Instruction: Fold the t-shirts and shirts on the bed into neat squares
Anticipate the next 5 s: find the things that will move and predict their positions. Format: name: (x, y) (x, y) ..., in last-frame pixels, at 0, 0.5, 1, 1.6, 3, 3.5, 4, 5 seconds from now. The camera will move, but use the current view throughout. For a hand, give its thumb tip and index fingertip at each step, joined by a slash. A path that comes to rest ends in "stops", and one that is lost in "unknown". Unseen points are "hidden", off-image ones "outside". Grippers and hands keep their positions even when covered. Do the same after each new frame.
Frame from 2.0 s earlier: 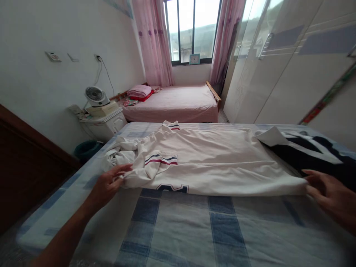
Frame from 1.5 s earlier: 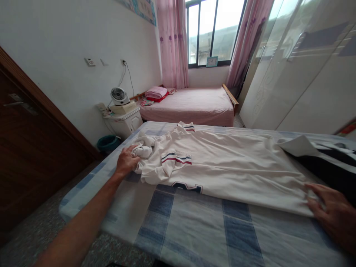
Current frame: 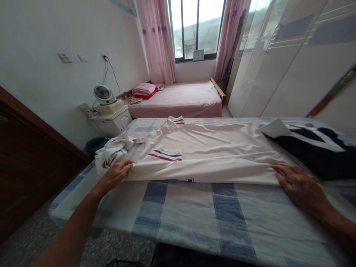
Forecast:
white t-shirt with striped cuffs: (207, 152) (208, 150) (208, 152) (208, 152) (215, 154) (208, 164) stops
left hand: (131, 163)/(135, 163) (157, 157)/(158, 152) (151, 151)/(153, 147) (168, 158)/(176, 157) (163, 174)/(160, 173) unknown
right hand: (278, 173)/(272, 168) (287, 164)/(283, 161) (298, 175)/(298, 177) (280, 160)/(273, 160) outside (352, 232)/(354, 231) (351, 216)/(346, 215) (283, 158)/(282, 156)

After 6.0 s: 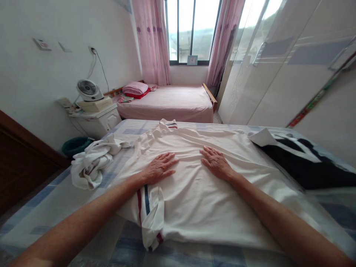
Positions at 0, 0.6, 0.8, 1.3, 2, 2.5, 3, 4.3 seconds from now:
white t-shirt with striped cuffs: (195, 174) (191, 168) (190, 165) (195, 163) (194, 160) (196, 159) (190, 168) (192, 162)
left hand: (174, 170)/(177, 160) (164, 142)/(166, 139) (172, 135)/(175, 133) (180, 128)/(180, 129) (197, 127)/(196, 130) (198, 131)/(201, 127) (166, 144)/(165, 138) (222, 162)/(217, 151)
right hand: (202, 159)/(200, 152) (205, 158)/(201, 150) (205, 157)/(201, 151) (205, 159)/(199, 153) (204, 159)/(199, 155) (204, 159)/(199, 154) (205, 159)/(199, 153) (234, 129)/(234, 132)

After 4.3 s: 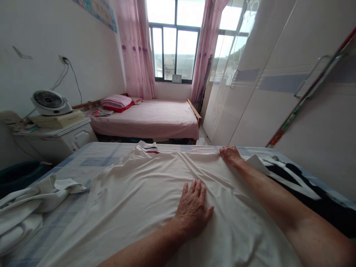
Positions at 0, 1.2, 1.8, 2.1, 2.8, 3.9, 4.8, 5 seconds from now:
white t-shirt with striped cuffs: (175, 204) (174, 204) (183, 216) (187, 228) (188, 256) (190, 240) (185, 204) (188, 205)
left hand: (214, 207)/(206, 186) (212, 207)/(205, 187) (212, 207)/(205, 187) (210, 208)/(205, 189) outside outside outside/(66, 235) outside/(65, 233)
right hand: (221, 152)/(222, 155) (206, 164)/(205, 156) (218, 201)/(214, 183) (258, 220)/(256, 201) outside unknown

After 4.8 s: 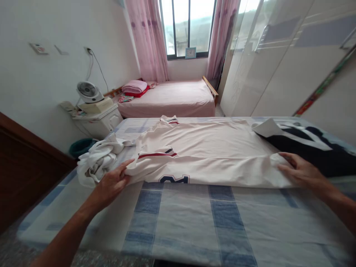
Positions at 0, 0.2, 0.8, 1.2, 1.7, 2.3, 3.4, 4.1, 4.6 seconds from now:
left hand: (133, 173)/(134, 160) (130, 171)/(131, 161) (142, 148)/(142, 137) (139, 160)/(138, 148) (162, 170)/(167, 160) (181, 154)/(181, 153) (178, 150)/(179, 150) (179, 152)/(179, 151) (194, 172)/(197, 159)
right hand: (278, 163)/(278, 155) (279, 162)/(280, 154) (281, 155)/(276, 148) (284, 166)/(279, 155) (234, 178)/(225, 164) (263, 153)/(257, 151) (273, 147)/(271, 150) (272, 149)/(272, 142) (250, 160)/(248, 150)

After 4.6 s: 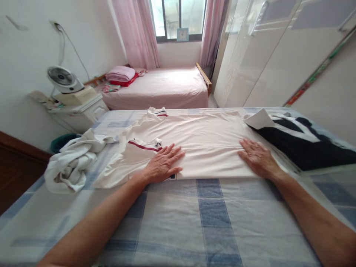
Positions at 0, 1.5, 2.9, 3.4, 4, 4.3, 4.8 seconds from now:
left hand: (182, 169)/(186, 155) (129, 143)/(133, 140) (130, 145)/(133, 129) (131, 141)/(134, 142) (151, 139)/(143, 141) (149, 138)/(144, 140) (128, 139)/(133, 138)
right hand: (240, 153)/(238, 143) (156, 137)/(157, 137) (158, 140)/(155, 136) (157, 138)/(154, 138) (158, 139)/(155, 140) (158, 140)/(154, 140) (163, 142)/(157, 136)

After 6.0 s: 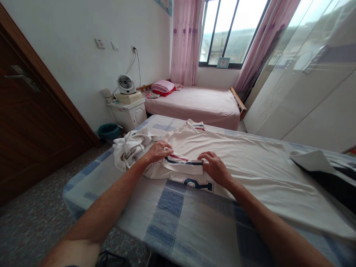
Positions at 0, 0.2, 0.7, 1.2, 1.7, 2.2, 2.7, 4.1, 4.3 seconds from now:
white t-shirt with striped cuffs: (228, 163) (228, 161) (227, 160) (221, 163) (223, 164) (223, 164) (217, 169) (240, 173) hidden
left hand: (172, 151)/(173, 152) (171, 151)/(170, 153) (170, 145)/(173, 143) (183, 165)/(179, 152) (195, 150)/(196, 145) (200, 137)/(200, 134) unknown
right hand: (204, 163)/(199, 161) (205, 162)/(200, 161) (207, 160)/(201, 153) (194, 175)/(194, 159) (223, 164)/(222, 152) (233, 147)/(231, 141) (273, 144)/(269, 146) (273, 170)/(266, 165) (238, 167)/(230, 160)

